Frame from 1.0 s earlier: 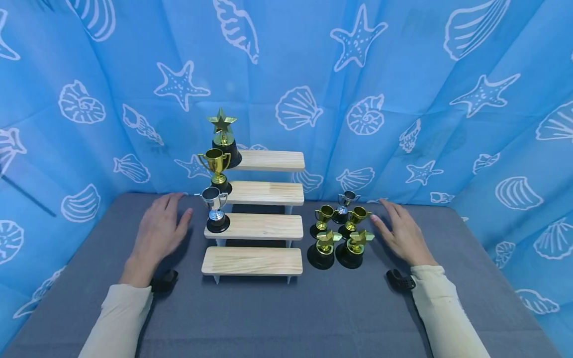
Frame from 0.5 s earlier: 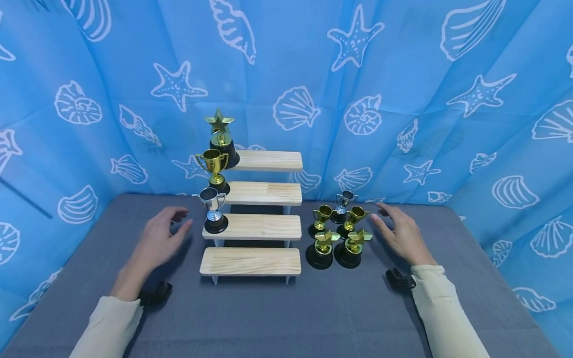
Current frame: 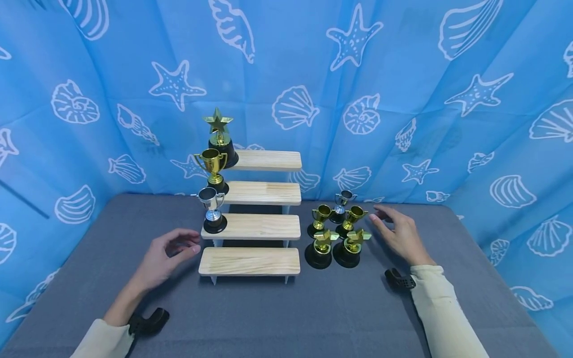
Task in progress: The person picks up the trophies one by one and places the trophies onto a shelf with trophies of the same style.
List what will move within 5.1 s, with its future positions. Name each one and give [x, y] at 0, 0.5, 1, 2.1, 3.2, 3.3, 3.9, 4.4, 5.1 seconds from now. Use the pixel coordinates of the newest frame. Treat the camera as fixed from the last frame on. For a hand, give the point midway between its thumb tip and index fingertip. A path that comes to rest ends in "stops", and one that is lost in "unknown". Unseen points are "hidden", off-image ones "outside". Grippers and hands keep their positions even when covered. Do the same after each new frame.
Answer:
left hand: [205, 241] [211, 258] stops
right hand: [378, 212] [379, 212] [379, 213] [381, 211] [363, 229] [361, 231] [359, 235] [358, 244] [357, 249]

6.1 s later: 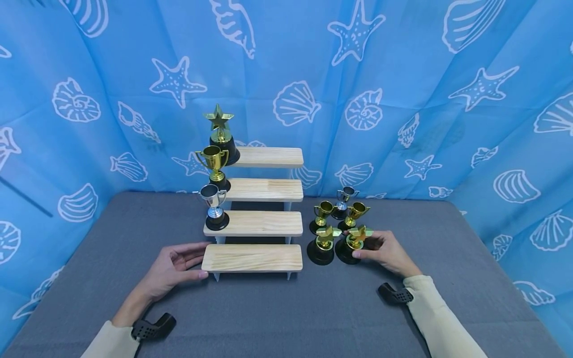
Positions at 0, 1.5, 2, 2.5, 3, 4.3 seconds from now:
gold star trophy with black base: [353, 245] [365, 233] [369, 220] [363, 203] [339, 182] [287, 153]
right hand: [359, 246] [369, 230] [373, 218] [367, 201] [342, 181] [288, 155]

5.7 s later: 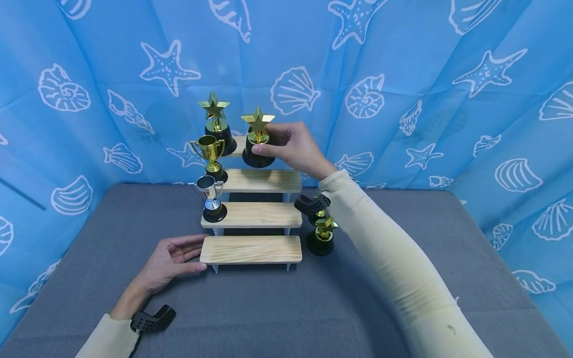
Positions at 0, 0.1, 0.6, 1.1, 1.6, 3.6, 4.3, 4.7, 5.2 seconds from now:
gold star trophy with black base: [259, 139] [259, 139] [259, 137] [259, 134] [256, 130] [254, 126] stops
right hand: [259, 143] [258, 142] [259, 140] [261, 134] [257, 131] [256, 128] [269, 125] [284, 125] [307, 138]

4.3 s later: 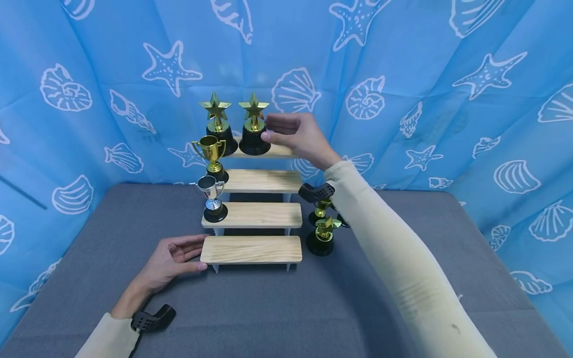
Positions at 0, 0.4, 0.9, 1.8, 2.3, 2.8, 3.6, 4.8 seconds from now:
right hand: [270, 126] [285, 126] [308, 139] [334, 189] [339, 209] [338, 215] [330, 222] [328, 237]

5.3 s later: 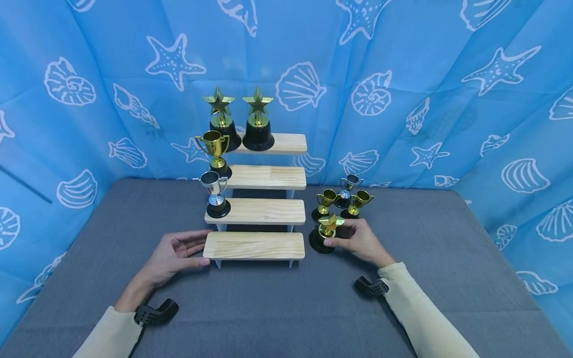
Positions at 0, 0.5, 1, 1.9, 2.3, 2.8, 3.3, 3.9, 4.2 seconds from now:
gold star trophy with black base: [326, 234] [326, 234] [326, 233] [332, 226] [334, 222] [338, 220] [339, 218] [334, 207] [329, 198]
right hand: [331, 235] [331, 235] [331, 235] [336, 228] [339, 223] [342, 220] [343, 216] [336, 207] [331, 197]

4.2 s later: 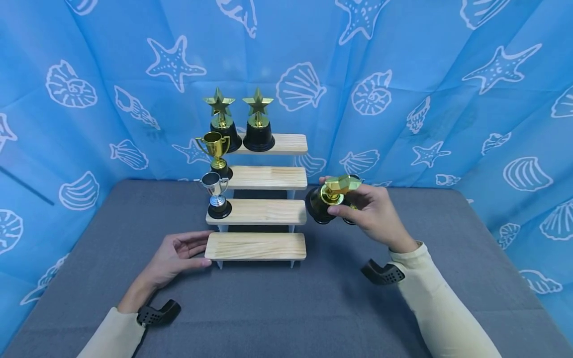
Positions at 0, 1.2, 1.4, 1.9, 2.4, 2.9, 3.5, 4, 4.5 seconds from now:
gold star trophy with black base: [329, 198] [303, 159] [301, 154] [297, 147] [296, 144] [297, 140] [296, 136] [294, 132] [295, 128]
right hand: [332, 197] [306, 160] [303, 155] [298, 147] [297, 144] [297, 143] [297, 136] [296, 131] [295, 128]

